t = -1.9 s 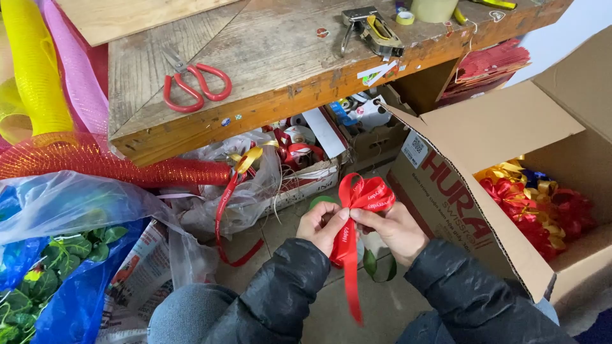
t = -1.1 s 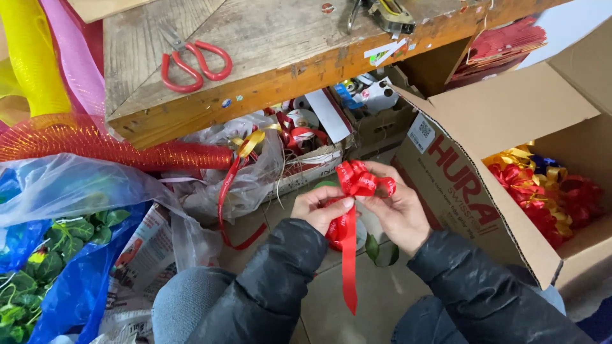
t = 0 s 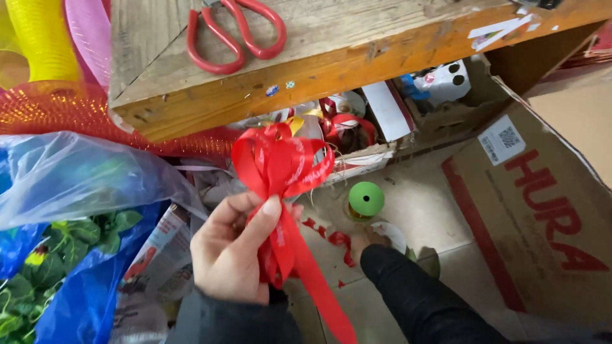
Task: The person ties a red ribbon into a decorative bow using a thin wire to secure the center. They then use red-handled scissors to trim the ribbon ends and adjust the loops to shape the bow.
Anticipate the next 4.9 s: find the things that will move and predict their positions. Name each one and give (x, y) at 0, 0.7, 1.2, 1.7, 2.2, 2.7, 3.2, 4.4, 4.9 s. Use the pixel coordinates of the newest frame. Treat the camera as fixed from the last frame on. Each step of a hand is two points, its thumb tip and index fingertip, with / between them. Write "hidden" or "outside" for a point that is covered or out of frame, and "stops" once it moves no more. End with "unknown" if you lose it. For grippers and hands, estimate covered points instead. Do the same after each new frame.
red ribbon bow: (277, 196) (273, 194) (318, 195) (245, 166) (238, 172) (256, 169) (258, 170) (332, 186) (394, 222)
red-handled scissors: (228, 19) (228, 19) (228, 19) (213, 15) (291, 56) (391, 292) (394, 271) outside outside
thin gold wire tie: hidden (438, 164) hidden hidden hidden (310, 214) (318, 198) hidden (470, 221)
left hand: (273, 205)/(264, 206) (267, 203)/(258, 200) (309, 207)/(313, 199) (242, 174)/(248, 164) (235, 170)/(237, 170) (254, 175)/(260, 169) (254, 176)/(258, 166) (325, 196)/(330, 185) (387, 232)/(385, 215)
right hand: (354, 257)/(353, 226) (411, 188)/(410, 180) (334, 318)/(319, 301) (225, 35)/(235, 29) (282, 87)/(279, 80) (438, 304)/(385, 282) (414, 260)/(355, 269) (455, 207)/(440, 206) (464, 233)/(444, 225)

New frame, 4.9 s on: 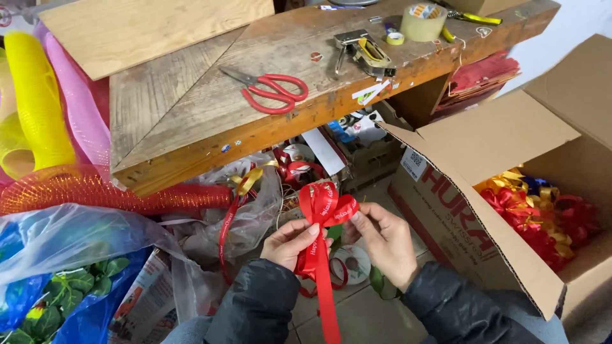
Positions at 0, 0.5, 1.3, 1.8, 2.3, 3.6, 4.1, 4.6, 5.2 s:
red ribbon bow: (320, 225) (317, 220) (329, 225) (330, 224) (323, 224) (339, 239) (346, 250) (346, 255) (350, 242)
thin gold wire tie: (358, 208) (327, 219) (352, 239) (344, 223) (347, 233) (350, 217) (366, 206) (363, 205) (358, 208)
left hand: (315, 231)/(316, 222) (312, 224)/(309, 222) (326, 231)/(319, 225) (324, 225)/(323, 218) (315, 224)/(314, 217) (337, 232)/(335, 227) (351, 246)/(351, 230) (351, 244)/(352, 236) (350, 238)/(345, 240)
right hand: (354, 216)/(345, 215) (353, 221)/(341, 215) (334, 235)/(328, 228) (352, 223)/(345, 215) (339, 236)/(337, 215) (342, 240)/(342, 236) (355, 232)/(356, 233) (356, 220)/(357, 225) (353, 228)/(352, 225)

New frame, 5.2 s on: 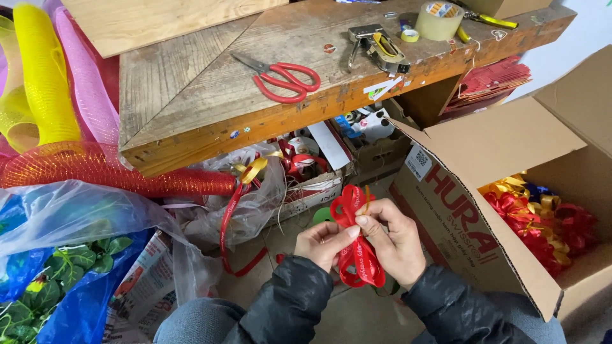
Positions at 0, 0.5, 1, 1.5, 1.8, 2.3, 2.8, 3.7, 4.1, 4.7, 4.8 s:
red ribbon bow: (356, 234) (352, 234) (351, 230) (340, 225) (345, 229) (346, 229) (352, 233) (341, 233) (336, 229) (340, 229) (342, 230)
thin gold wire tie: (366, 201) (355, 221) (376, 196) (365, 209) (355, 228) (355, 230) (356, 233) (361, 230) (363, 229) (365, 236) (367, 237)
left hand: (355, 231)/(349, 232) (351, 231)/(347, 237) (349, 233)/(353, 221) (339, 221)/(336, 215) (340, 226)/(343, 220) (341, 227)/(343, 217) (357, 231)/(354, 224) (340, 230)/(336, 236) (332, 224)/(331, 228) (336, 221)/(326, 227) (338, 221)/(329, 226)
right hand: (360, 220)/(359, 217) (355, 228)/(353, 224) (365, 214)/(361, 218) (364, 220)/(381, 184) (352, 237)/(352, 224) (364, 220)/(352, 215) (360, 222)/(358, 238) (347, 240)/(345, 237) (508, 191)/(511, 187) (504, 217)/(501, 221) (499, 216)/(496, 218)

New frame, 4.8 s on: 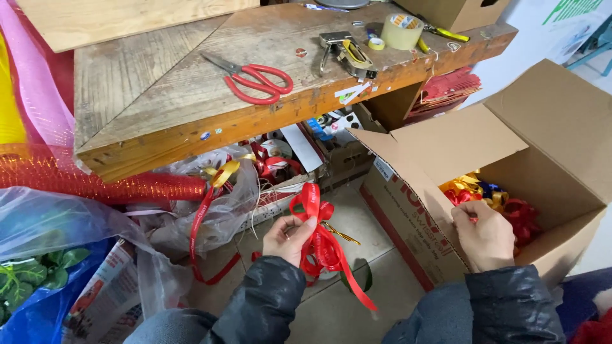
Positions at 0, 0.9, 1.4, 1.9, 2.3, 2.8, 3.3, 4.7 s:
red ribbon bow: (317, 229) (330, 225) (337, 239) (340, 238) (324, 223) (322, 222) (323, 226) (333, 232)
left hand: (312, 222)/(303, 227) (323, 235)/(323, 224) (350, 239)/(336, 228) (354, 248)/(340, 235) (332, 227)/(325, 219) (335, 235)/(323, 222) (337, 243)/(324, 225) (328, 231)/(330, 221)
right hand: (457, 211)/(455, 213) (353, 208)/(339, 201) (343, 209)/(336, 208) (358, 209)/(348, 209) (343, 226)/(341, 208) (337, 230)/(329, 214) (345, 217)/(342, 219) (342, 224)/(340, 229)

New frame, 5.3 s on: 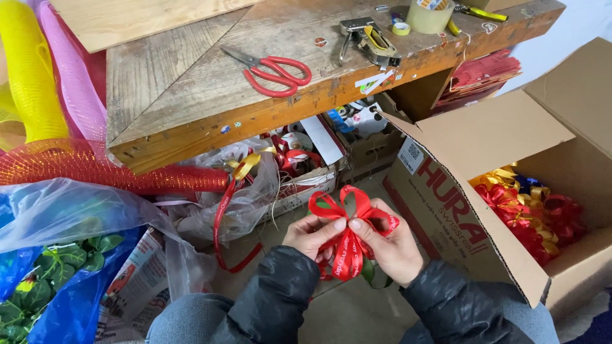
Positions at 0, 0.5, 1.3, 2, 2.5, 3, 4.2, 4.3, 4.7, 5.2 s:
left hand: (342, 223)/(343, 219) (342, 230)/(342, 225) (351, 235)/(344, 224) (360, 233)/(350, 228) (351, 228)/(342, 216) (348, 228)/(342, 218) (354, 233)/(350, 218) (349, 229)/(345, 215) (343, 229)/(340, 219) (349, 225)/(342, 214)
right hand: (354, 223)/(349, 217) (350, 220)/(360, 226) (363, 215)/(362, 209) (367, 205)/(366, 213) (343, 228)/(348, 189) (362, 216)/(356, 208) (349, 232)/(345, 223) (347, 231)/(340, 214) (352, 229)/(348, 219) (351, 222)/(351, 211)

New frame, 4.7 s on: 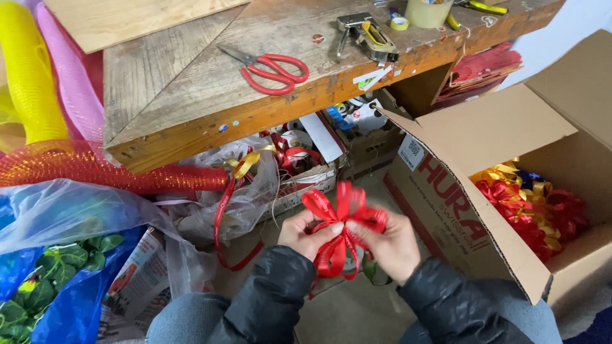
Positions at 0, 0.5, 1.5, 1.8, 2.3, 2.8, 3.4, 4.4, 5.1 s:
red ribbon bow: (342, 226) (344, 227) (386, 196) (392, 190) (290, 221) (272, 219) (265, 195) (297, 207) (294, 202)
red-handled scissors: (267, 69) (267, 69) (267, 69) (267, 69) (267, 69) (254, 67) (314, 133) (345, 251) (350, 252)
thin gold wire tie: hidden hidden (364, 199) (366, 194) (270, 235) (261, 233) hidden hidden hidden
left hand: (341, 226)/(338, 216) (346, 222)/(340, 210) (330, 220)/(335, 218) (318, 238)/(322, 233) (298, 209)/(302, 186) (283, 195)/(281, 180) (281, 201)/(271, 166) (310, 216)/(295, 165) (307, 211)/(288, 163)
right hand: (349, 226)/(345, 216) (348, 219)/(348, 208) (403, 181)/(397, 186) (426, 165)/(408, 183) (363, 183)/(361, 178) (267, 82)/(277, 65) (328, 176)/(322, 147) (351, 253)/(334, 262) (357, 251)/(333, 264)

